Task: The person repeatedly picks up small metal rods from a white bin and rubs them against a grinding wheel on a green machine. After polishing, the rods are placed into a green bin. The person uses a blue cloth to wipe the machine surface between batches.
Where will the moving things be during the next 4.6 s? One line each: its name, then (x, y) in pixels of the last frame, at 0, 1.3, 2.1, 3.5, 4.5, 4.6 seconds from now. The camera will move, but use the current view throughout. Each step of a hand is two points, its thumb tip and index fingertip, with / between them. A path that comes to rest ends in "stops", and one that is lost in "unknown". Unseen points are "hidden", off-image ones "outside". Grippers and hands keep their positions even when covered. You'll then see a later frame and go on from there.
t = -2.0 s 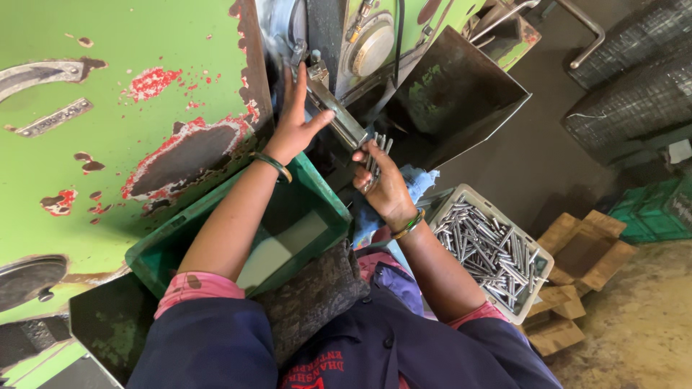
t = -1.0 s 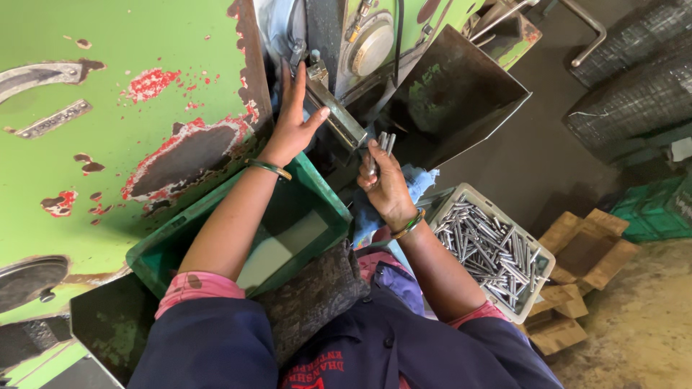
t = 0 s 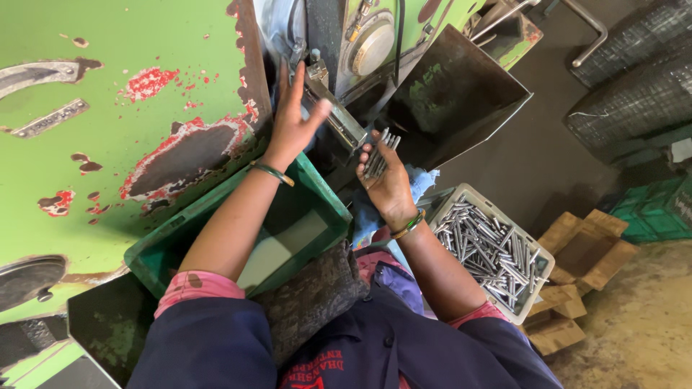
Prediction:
left hand: (330, 108)/(299, 63) (341, 133)/(296, 62) (344, 138)/(297, 63) (326, 108)/(297, 65) (329, 116)/(296, 66) (327, 114)/(297, 67)
right hand: (384, 141)/(375, 134) (375, 146)/(362, 155) (390, 141)/(383, 134) (381, 144)/(372, 134) (384, 142)/(372, 145) (382, 139)/(373, 153)

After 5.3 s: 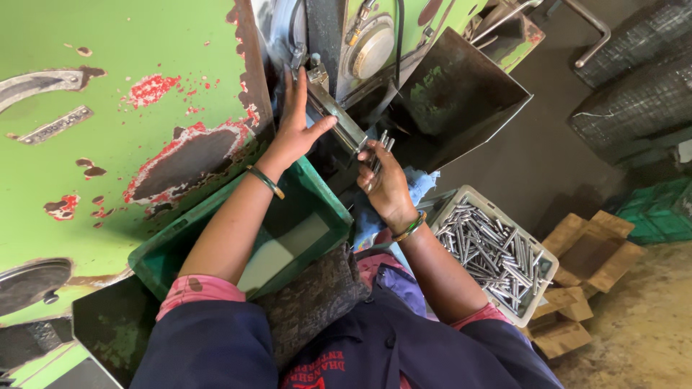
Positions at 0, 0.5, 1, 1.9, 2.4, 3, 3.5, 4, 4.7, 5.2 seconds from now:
bunch of small metal rods: (378, 157) (380, 156) (379, 155) (373, 154) (388, 153) (383, 153) (369, 156) (374, 158) (370, 162) (353, 155)
left hand: (333, 120)/(299, 68) (346, 143)/(299, 68) (334, 121)/(302, 67) (342, 135)/(299, 66) (343, 138)/(299, 71) (333, 122)/(301, 68) (337, 124)/(300, 67) (334, 122)/(299, 69) (337, 127)/(300, 67) (328, 113)/(302, 69)
right hand: (382, 144)/(371, 145) (385, 146)/(376, 135) (385, 145)/(372, 140) (380, 145)/(364, 131) (389, 149)/(389, 142) (391, 146)/(382, 142) (374, 155)/(363, 129) (388, 142)/(366, 131) (376, 147)/(366, 135) (378, 148)/(372, 154)

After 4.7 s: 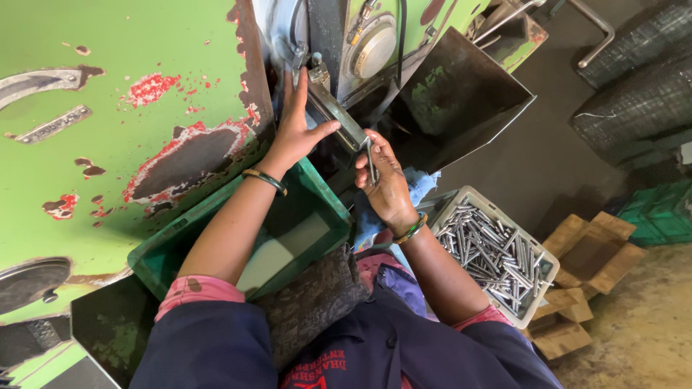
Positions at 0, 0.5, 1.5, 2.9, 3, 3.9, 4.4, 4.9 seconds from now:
bunch of small metal rods: (371, 161) (354, 154) hidden hidden hidden hidden hidden hidden
left hand: (338, 126)/(301, 66) (329, 112)/(303, 68) (348, 144)/(300, 65) (338, 117)/(322, 81) (337, 126)/(320, 88) (425, 248)/(442, 238) (431, 256)/(447, 248) (418, 262)/(431, 255)
right hand: (377, 146)/(367, 134) (379, 147)/(373, 153) (388, 141)/(372, 155) (406, 158)/(388, 165) (411, 172)/(394, 177) (482, 252)/(516, 256) (489, 278)/(492, 255) (486, 296)/(502, 252)

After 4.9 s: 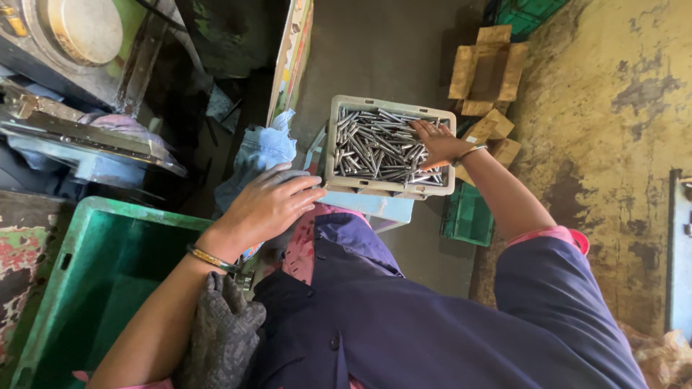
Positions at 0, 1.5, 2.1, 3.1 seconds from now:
bunch of small metal rods: hidden (433, 110) (409, 131) (428, 120)
left hand: (312, 208)/(321, 192) (305, 176)/(312, 152) stops
right hand: (422, 170)/(413, 120) (420, 117)/(428, 106) (396, 137)/(408, 130) (411, 120)/(427, 115)

